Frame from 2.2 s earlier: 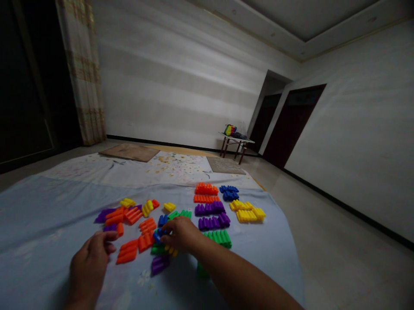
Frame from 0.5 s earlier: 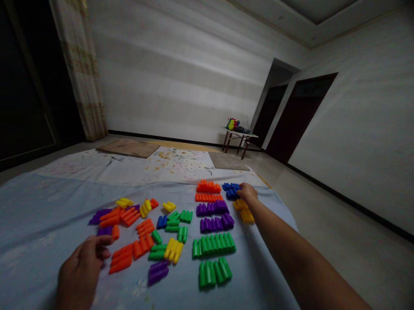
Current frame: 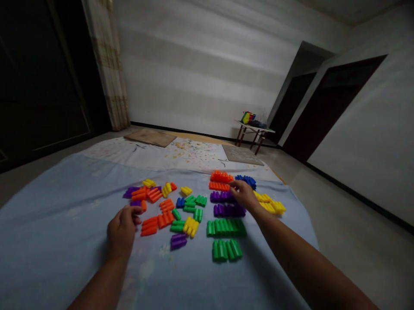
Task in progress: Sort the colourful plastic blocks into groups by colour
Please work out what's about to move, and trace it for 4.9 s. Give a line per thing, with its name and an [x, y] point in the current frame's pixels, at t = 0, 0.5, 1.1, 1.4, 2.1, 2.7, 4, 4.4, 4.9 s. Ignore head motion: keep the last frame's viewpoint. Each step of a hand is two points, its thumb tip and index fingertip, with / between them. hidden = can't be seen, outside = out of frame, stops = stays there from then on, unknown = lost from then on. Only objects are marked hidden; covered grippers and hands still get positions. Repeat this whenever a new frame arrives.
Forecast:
orange plastic block: [166, 220] [166, 220] [166, 220] [166, 220] [161, 230] [248, 215] [217, 180] [214, 184] hidden
green plastic block: [177, 226] [176, 226] [173, 249] [177, 241] stops
yellow plastic block: [191, 227] [186, 227] [190, 233] [191, 237] [193, 234] stops
right hand: [232, 188]/[228, 184] [180, 234]/[174, 224] [172, 261]/[164, 252] [192, 243]/[186, 237] [156, 242]/[158, 222] [250, 222]/[244, 207] [220, 185]/[214, 178] [220, 186]/[213, 181] [195, 194]/[190, 190]

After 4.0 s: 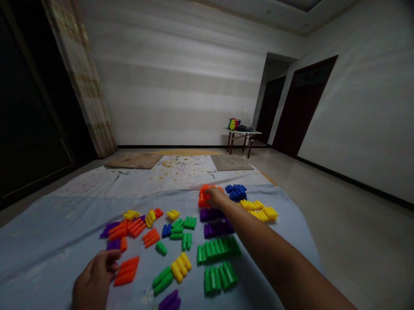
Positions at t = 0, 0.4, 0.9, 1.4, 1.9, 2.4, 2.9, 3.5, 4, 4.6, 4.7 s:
orange plastic block: [151, 238] [151, 238] [151, 238] [151, 242] [151, 246] [170, 217] [217, 196] [217, 199] hidden hidden hidden
right hand: [210, 202]/[203, 195] [210, 202]/[203, 198] [182, 219]/[176, 214] unknown

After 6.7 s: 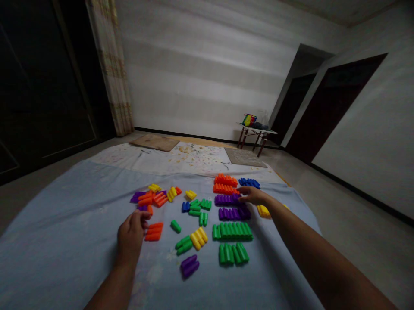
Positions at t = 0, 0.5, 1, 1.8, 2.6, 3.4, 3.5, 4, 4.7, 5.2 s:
orange plastic block: [154, 232] [154, 232] [158, 226] [164, 225] [229, 181] [219, 182] hidden hidden hidden hidden
purple plastic block: [137, 197] [137, 197] [137, 197] [137, 197] [137, 197] [137, 197] [137, 197] [137, 197] [146, 226] [160, 240]
orange plastic block: [146, 199] [146, 199] [146, 199] [146, 199] [146, 199] [146, 199] [146, 199] [143, 201] [159, 222] [172, 239]
left hand: [139, 214]/[147, 216] [138, 214]/[147, 216] [136, 214]/[145, 215] [137, 213]/[145, 215] [139, 213]/[146, 215] [137, 212]/[146, 216] [137, 212]/[146, 216] [113, 221]/[120, 213] [112, 222]/[117, 213] [127, 215]/[136, 207]
right hand: [239, 200]/[235, 191] [193, 209]/[188, 202] [150, 236]/[157, 219] [169, 230]/[164, 219] [234, 186]/[230, 181] [219, 184]/[216, 179] [209, 187]/[206, 182] [137, 205]/[141, 192] [146, 222]/[149, 218] [170, 194]/[173, 186]

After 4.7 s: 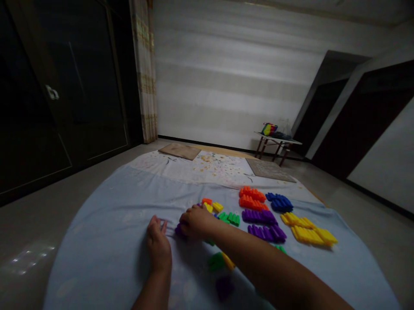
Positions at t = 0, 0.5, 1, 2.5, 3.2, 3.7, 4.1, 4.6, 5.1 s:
purple plastic block: [180, 232] [195, 249] [195, 249] [195, 249] hidden hidden hidden hidden hidden
orange plastic block: [190, 229] [203, 249] hidden hidden hidden hidden hidden hidden hidden
left hand: [153, 223]/[155, 215] [165, 219]/[170, 211] [176, 221]/[180, 217] [185, 231]/[188, 220] [174, 231]/[178, 216] [177, 231]/[182, 218] [195, 235]/[201, 223] [195, 234]/[203, 223] [154, 209]/[145, 202]
right hand: [181, 227]/[182, 224] [201, 202]/[202, 194] [200, 228]/[194, 220] [224, 222]/[225, 220] [183, 242]/[184, 231] [261, 241]/[252, 240] [270, 244]/[262, 244] [274, 241]/[266, 240] [274, 240]/[266, 239]

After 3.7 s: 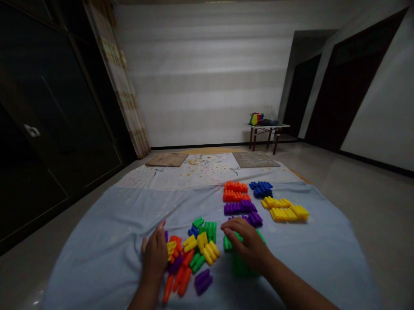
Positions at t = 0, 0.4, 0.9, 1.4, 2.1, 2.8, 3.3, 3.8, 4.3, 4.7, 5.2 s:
left hand: [162, 239]/[167, 225] [178, 239]/[185, 226] [178, 238]/[187, 226] [142, 223]/[135, 218] [155, 222]/[151, 217] [153, 229]/[151, 223] [154, 233]/[156, 226] [148, 224]/[153, 223] [145, 230]/[154, 225] [142, 230]/[152, 226] [152, 229]/[160, 228]
right hand: [226, 232]/[221, 232] [240, 232]/[235, 233] [244, 229]/[239, 229] [245, 227]/[240, 228] [252, 225]/[246, 220] [261, 226]/[254, 218] [263, 211]/[257, 206] [225, 236]/[218, 231] outside/[144, 287] [163, 286]/[161, 270] outside/[183, 285]

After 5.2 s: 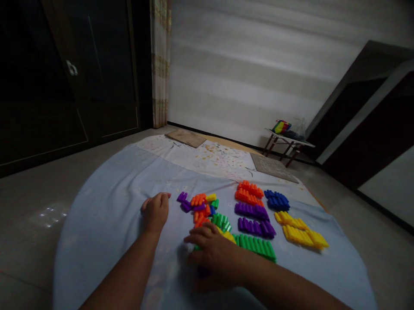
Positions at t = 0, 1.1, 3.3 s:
right hand: [197, 285]/[189, 259] [215, 236]/[215, 215] [226, 231]/[218, 217]

